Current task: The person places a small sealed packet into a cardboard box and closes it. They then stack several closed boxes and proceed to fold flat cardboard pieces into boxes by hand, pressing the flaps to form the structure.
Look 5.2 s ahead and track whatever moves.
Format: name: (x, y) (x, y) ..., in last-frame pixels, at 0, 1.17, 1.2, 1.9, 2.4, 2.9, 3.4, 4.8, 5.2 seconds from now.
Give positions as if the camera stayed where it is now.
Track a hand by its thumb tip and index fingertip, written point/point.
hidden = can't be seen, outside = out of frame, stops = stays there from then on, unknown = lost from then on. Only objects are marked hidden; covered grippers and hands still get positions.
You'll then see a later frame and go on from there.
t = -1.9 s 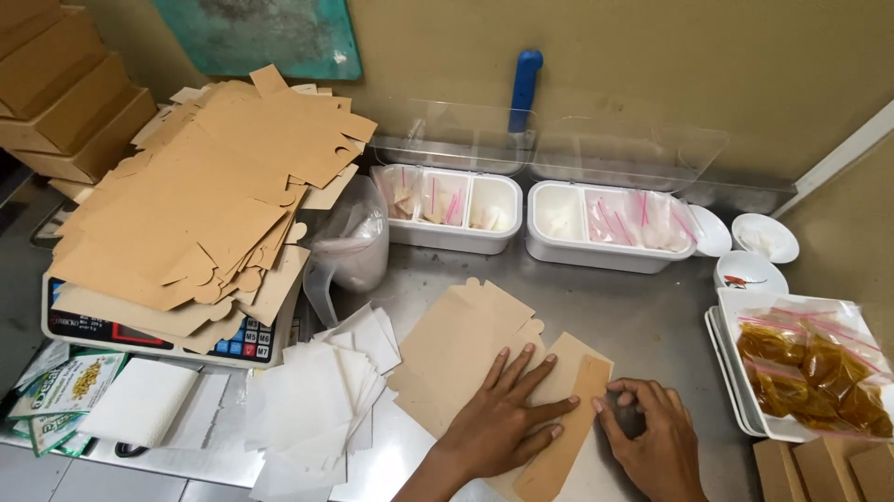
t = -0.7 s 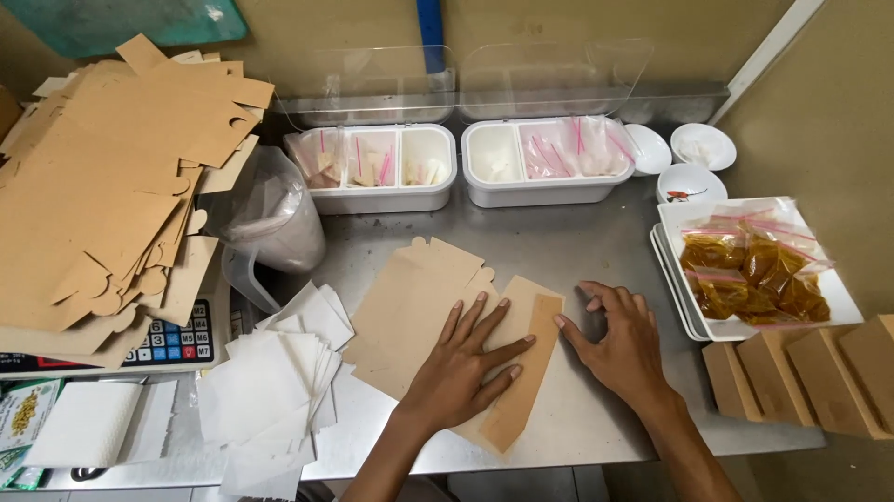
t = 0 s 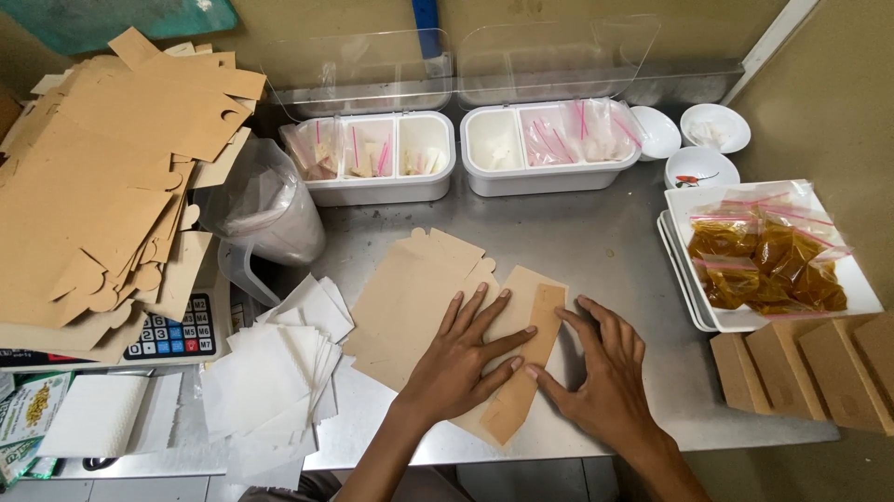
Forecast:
left hand: (520, 363)/(537, 330) (515, 364)/(533, 333) (515, 364)/(533, 333) (517, 363)/(535, 331) (517, 362)/(536, 330) (510, 358)/(511, 308) (462, 341)/(475, 299) (529, 386)/(522, 318) (516, 381)/(532, 345)
right hand: (529, 372)/(557, 312) (550, 320)/(577, 270) (549, 323)/(575, 273) (523, 396)/(551, 326) (548, 351)/(561, 305) (548, 378)/(507, 341) (567, 352)/(553, 342) (549, 365)/(551, 349) (570, 321)/(574, 310)

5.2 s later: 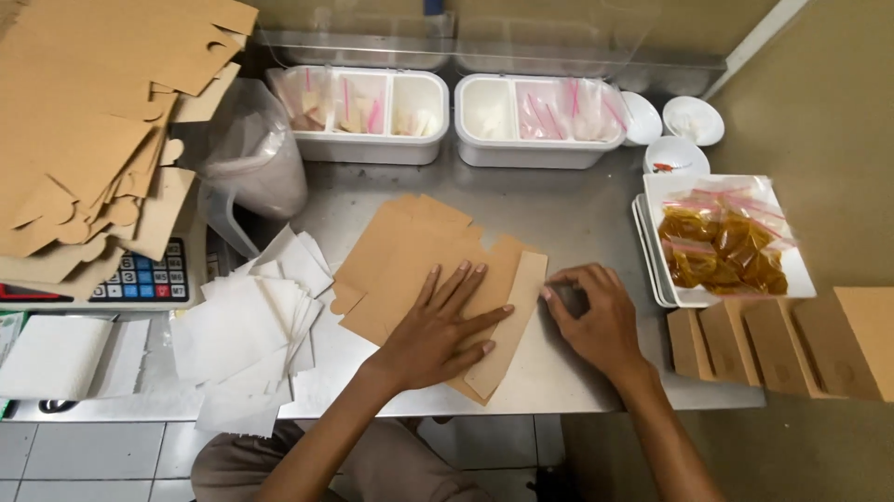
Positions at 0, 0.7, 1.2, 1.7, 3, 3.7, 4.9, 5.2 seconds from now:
flat brown cardboard box blank: (436, 290) (438, 289) (440, 287) (438, 289) (448, 298) (462, 282) (458, 267) (466, 269)
left hand: (494, 346)/(511, 313) (498, 346)/(511, 312) (493, 342)/(515, 304) (503, 339)/(513, 296) (454, 301)/(468, 260) (517, 326)/(509, 280) (510, 354)/(505, 298) (520, 337)/(505, 287)
right hand: (548, 293)/(552, 283) (526, 318)/(537, 302) (504, 366)/(523, 339) (546, 282)/(553, 282) (553, 333)/(534, 326) (543, 313)/(564, 301) (551, 289)/(546, 279) (556, 326)/(542, 315)

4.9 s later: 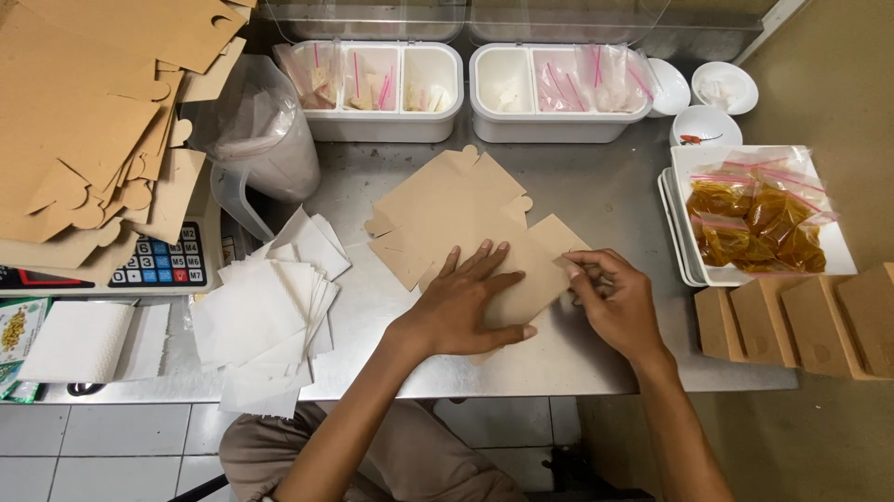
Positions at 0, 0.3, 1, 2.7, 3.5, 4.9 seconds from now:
flat brown cardboard box blank: (475, 248) (483, 250) (475, 242) (473, 244) (474, 248) (449, 255)
left hand: (530, 337)/(524, 279) (540, 319)/(523, 268) (531, 332)/(514, 261) (523, 337)/(514, 263) (521, 341)/(516, 266) (441, 389)/(428, 356)
right hand: (571, 270)/(566, 259) (577, 307)/(562, 297) (551, 307)/(545, 263) (537, 338)/(527, 262) (533, 333)/(524, 268) (518, 357)/(462, 317)

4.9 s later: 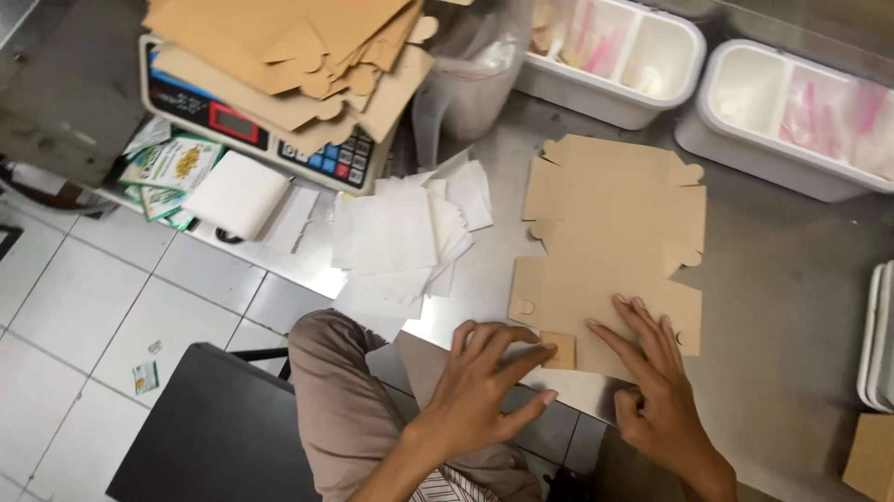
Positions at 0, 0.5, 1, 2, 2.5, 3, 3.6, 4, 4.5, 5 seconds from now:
flat brown cardboard box blank: (609, 255) (602, 250) (600, 250) (611, 257) (614, 260) (616, 270) (617, 263) (614, 256) (623, 254) (627, 255)
left hand: (553, 387)/(551, 348) (536, 348)/(549, 332) (553, 352)/(555, 308) (548, 362)/(560, 312) (550, 351)/(562, 317) (548, 387)/(564, 332) (562, 349)/(549, 320) (554, 328)/(537, 316) (559, 319)/(572, 302) (636, 366)/(651, 338)
right hand: (629, 387)/(590, 323) (561, 354)/(584, 311) (561, 351)/(585, 308) (562, 352)/(588, 308) (567, 356)/(590, 312) (605, 370)/(604, 325) (676, 387)/(663, 330) (660, 355)/(690, 337) (665, 344)/(688, 346) (671, 357)/(657, 340)

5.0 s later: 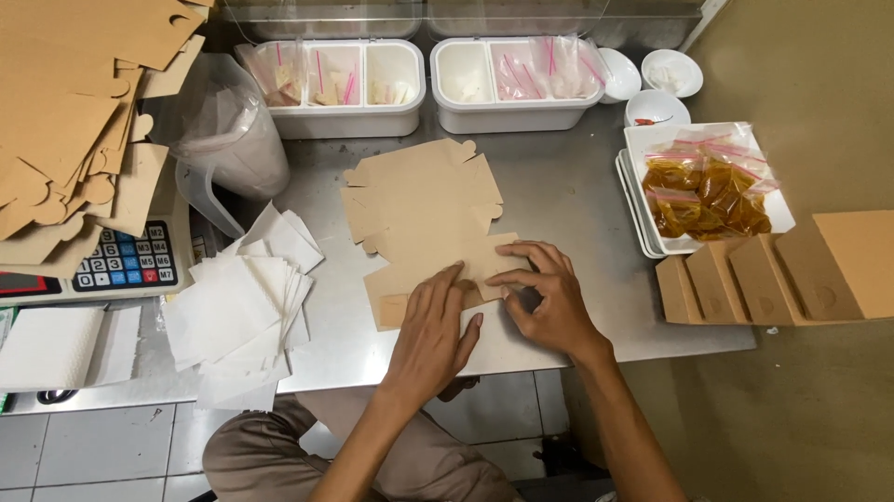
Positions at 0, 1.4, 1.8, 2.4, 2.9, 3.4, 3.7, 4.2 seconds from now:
left hand: (479, 315)/(480, 288) (486, 321)/(488, 291) (486, 322)/(488, 292) (398, 326)/(382, 291) (399, 330)/(399, 307) (401, 320)/(403, 303) (400, 328)/(401, 290) (401, 311)/(403, 288)
right hand: (506, 295)/(489, 288) (503, 297)/(496, 238) (500, 279)/(497, 232) (502, 274)/(483, 253) (492, 283)/(471, 285) (433, 299)/(456, 284) (427, 301)/(455, 283) (426, 302)/(457, 283)

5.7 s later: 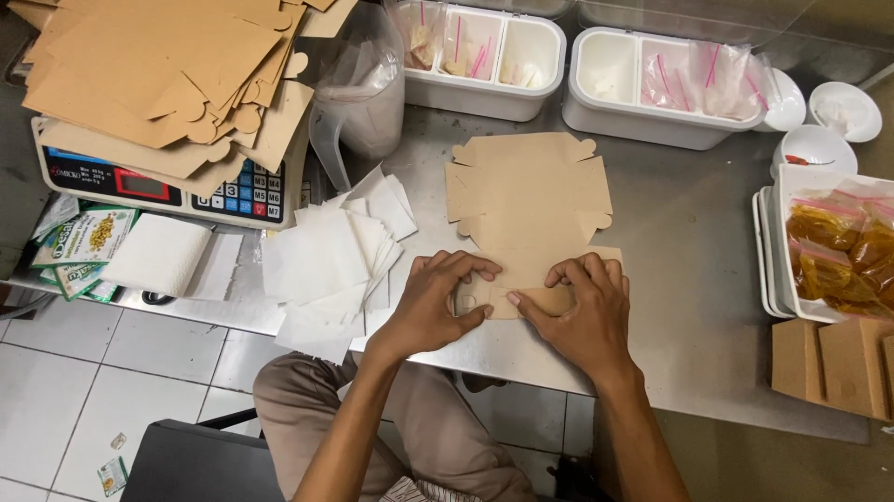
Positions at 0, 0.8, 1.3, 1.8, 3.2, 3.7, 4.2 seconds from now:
flat brown cardboard box blank: (531, 229) (528, 229) (533, 236) (536, 242) (533, 239) (513, 236) (512, 236)
left hand: (486, 316)/(497, 276) (489, 300)/(495, 273) (507, 341)/(499, 284) (477, 324)/(498, 328) (539, 302)/(529, 281) (513, 289)/(498, 247) (514, 280)/(501, 245)
right hand: (515, 300)/(549, 290) (515, 300)/(547, 290) (560, 300)/(575, 276) (613, 331)/(598, 294) (609, 299)/(581, 286) (562, 251)/(554, 228) (547, 274)/(538, 212)

